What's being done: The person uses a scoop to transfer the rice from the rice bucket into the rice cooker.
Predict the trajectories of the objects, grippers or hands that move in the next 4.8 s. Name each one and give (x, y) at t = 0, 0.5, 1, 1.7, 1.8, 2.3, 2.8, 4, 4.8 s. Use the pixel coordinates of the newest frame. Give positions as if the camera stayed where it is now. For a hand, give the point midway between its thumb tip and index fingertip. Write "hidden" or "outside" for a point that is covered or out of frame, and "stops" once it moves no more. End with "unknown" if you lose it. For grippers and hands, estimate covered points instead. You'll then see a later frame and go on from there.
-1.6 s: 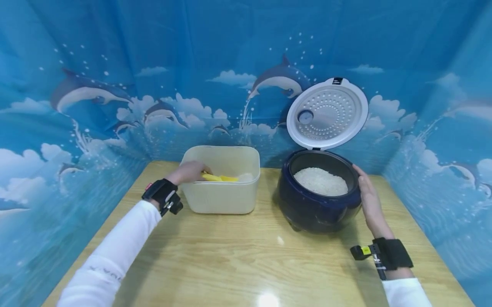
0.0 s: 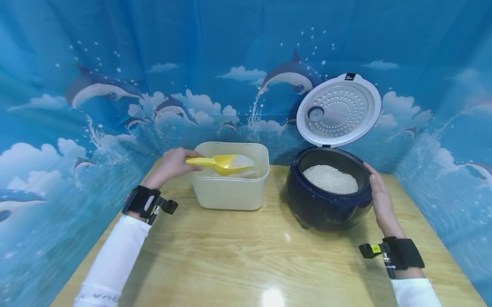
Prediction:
yellow plastic scoop: (222, 164) (214, 162) (220, 161) (295, 150) (304, 151) (318, 158) (278, 147) (206, 167) (221, 176)
left hand: (202, 163) (190, 168) (196, 168) (271, 147) (282, 147) (298, 146) (252, 151) (197, 155) (218, 175)

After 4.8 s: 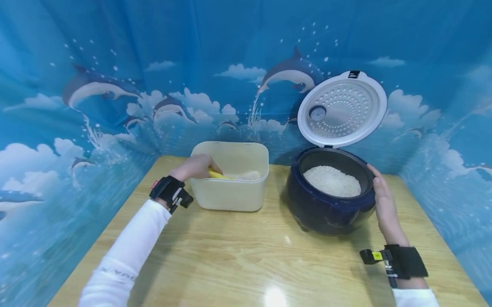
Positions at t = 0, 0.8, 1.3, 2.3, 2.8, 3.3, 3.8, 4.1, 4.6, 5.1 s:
yellow plastic scoop: (220, 177) (224, 176) (233, 170) (215, 156) (236, 153) (301, 151) (318, 151) (311, 153) (273, 149) (203, 155)
left hand: (217, 176) (218, 174) (214, 168) (191, 165) (210, 156) (278, 146) (305, 138) (289, 143) (245, 149) (187, 151)

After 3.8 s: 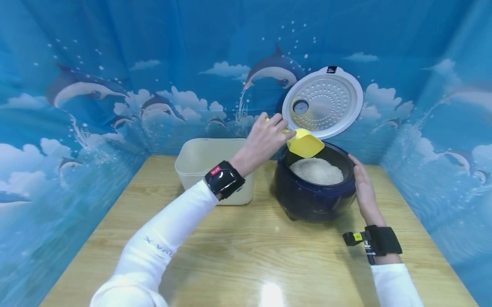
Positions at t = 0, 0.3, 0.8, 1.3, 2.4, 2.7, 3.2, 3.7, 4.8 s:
yellow plastic scoop: (301, 142) (295, 144) (259, 142) (192, 150) (219, 167) (223, 169) (226, 166) (222, 162) (213, 148)
left hand: (288, 131) (274, 136) (232, 143) (175, 147) (209, 165) (212, 169) (213, 166) (202, 159) (189, 153)

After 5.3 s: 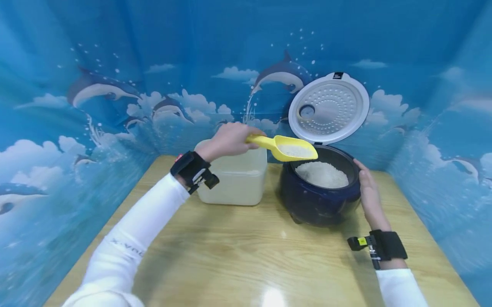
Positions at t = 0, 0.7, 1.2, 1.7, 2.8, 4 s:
yellow plastic scoop: (282, 148) (305, 149) (289, 159) (238, 185) (205, 227) (203, 236)
left hand: (260, 142) (293, 135) (259, 159) (205, 199) (185, 252) (189, 263)

